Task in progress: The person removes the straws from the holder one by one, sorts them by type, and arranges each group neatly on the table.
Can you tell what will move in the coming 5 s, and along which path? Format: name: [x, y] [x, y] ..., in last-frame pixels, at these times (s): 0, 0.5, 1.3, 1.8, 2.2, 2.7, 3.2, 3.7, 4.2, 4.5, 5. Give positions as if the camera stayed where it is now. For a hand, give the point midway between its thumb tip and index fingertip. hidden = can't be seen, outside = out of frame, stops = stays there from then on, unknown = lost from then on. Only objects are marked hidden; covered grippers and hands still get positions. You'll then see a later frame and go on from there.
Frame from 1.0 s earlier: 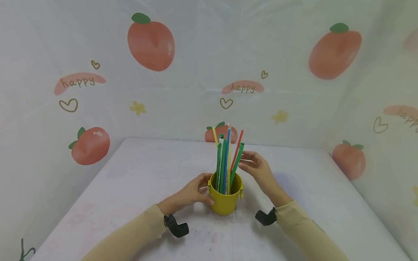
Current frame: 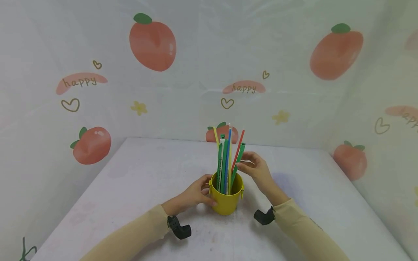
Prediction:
green wrapped straw: [236, 167] [236, 167] [236, 166] [237, 166] [238, 166] [240, 163] [247, 157] [260, 147] [267, 147] [265, 154] [258, 168]
right hand: [237, 160] [236, 160] [236, 161] [236, 161] [237, 161] [240, 156] [250, 146] [266, 131] [274, 128] [271, 133] [260, 148]

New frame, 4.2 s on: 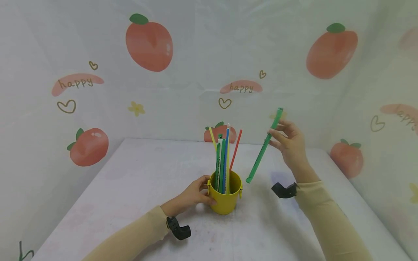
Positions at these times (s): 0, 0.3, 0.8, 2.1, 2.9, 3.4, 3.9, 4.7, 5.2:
green wrapped straw: [265, 146] [263, 153] [256, 167] [249, 186] [247, 187] stops
right hand: [271, 127] [269, 133] [258, 147] [248, 167] [245, 171] [244, 173] stops

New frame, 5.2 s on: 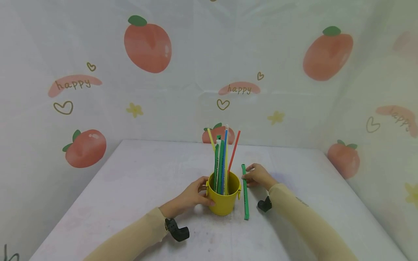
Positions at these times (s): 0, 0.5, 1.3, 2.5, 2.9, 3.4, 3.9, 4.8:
red straw: [232, 161] [232, 161] [232, 161] [232, 161] [232, 161] [232, 161] [234, 159] [244, 153]
right hand: [243, 175] [245, 175] [243, 151] [234, 151] [232, 153] [231, 155] [234, 152] [246, 140]

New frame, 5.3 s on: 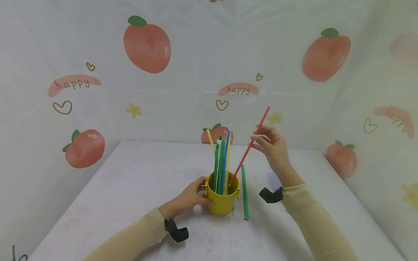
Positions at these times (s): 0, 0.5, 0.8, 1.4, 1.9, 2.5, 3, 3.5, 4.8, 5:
red straw: [250, 146] [260, 141] [263, 143] [261, 158] [256, 175] [254, 185] [253, 189] [253, 192] stops
right hand: [254, 133] [269, 124] [271, 126] [264, 139] [256, 155] [252, 165] [250, 171] [249, 174] stops

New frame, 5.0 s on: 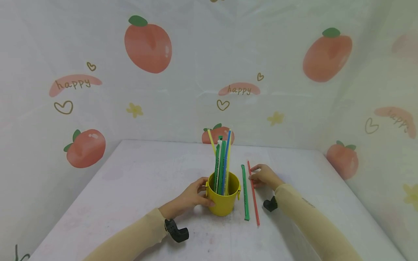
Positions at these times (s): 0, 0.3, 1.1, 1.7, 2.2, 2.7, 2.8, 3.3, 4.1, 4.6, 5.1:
yellow straw: [229, 162] [229, 162] [229, 162] [229, 162] [229, 162] [229, 162] [229, 162] [229, 162] [229, 161] [234, 157] [240, 152]
right hand: [249, 175] [250, 175] [252, 175] [251, 159] [241, 149] [233, 151] [231, 152] [228, 157] [228, 158] [233, 153] [240, 144]

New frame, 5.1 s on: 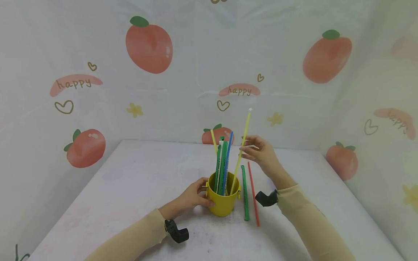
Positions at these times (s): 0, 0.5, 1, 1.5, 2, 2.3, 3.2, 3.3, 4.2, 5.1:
yellow straw: [240, 152] [252, 143] [259, 143] [264, 148] [263, 158] [263, 165] [263, 185] [262, 187] [261, 194] [259, 195]
right hand: [241, 145] [255, 133] [262, 132] [266, 138] [264, 147] unknown

